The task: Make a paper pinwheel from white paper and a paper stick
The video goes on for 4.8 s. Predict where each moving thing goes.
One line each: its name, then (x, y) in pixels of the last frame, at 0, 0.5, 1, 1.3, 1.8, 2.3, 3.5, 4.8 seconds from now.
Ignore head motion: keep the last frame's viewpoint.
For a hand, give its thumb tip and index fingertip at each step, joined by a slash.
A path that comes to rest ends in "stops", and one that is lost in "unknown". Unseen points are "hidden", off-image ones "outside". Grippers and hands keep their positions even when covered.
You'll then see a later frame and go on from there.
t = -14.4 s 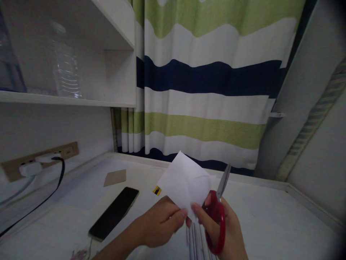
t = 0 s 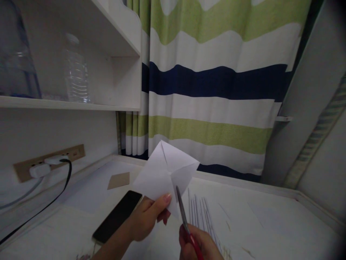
white paper square with slits: (169, 174) (142, 163) (129, 161) (124, 159) (144, 165) (170, 190) (190, 190) (191, 193)
red-handled scissors: hidden hidden (165, 228) (163, 228) (168, 242) stops
left hand: (171, 193)/(166, 216) (153, 177)/(152, 191) (142, 166)/(138, 179) (138, 161)/(136, 172) (156, 171)/(148, 186) (183, 210)/(187, 210) (192, 210)/(196, 193) (192, 202)/(194, 195)

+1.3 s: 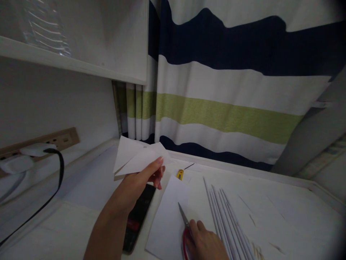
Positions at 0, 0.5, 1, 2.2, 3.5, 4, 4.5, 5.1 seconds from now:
white paper square with slits: (142, 156) (176, 167) (244, 222) (270, 216) (258, 212) (259, 215) (252, 208) (223, 245)
red-handled scissors: (187, 227) (196, 244) stops
thin white paper scrap: hidden hidden hidden hidden hidden (321, 202) (266, 206) (252, 208)
left hand: (164, 160)/(163, 176) (195, 176)/(188, 202) outside/(278, 257) outside/(285, 225) (271, 233)/(263, 216) (259, 222)/(252, 207) (257, 216)/(247, 207) (225, 250)/(220, 241)
right hand: (195, 236)/(189, 229) (203, 230)/(201, 221) outside (284, 247)/(285, 242) (269, 235)/(265, 237) (329, 208)/(318, 204) (267, 206)/(263, 200) (254, 217)/(252, 213)

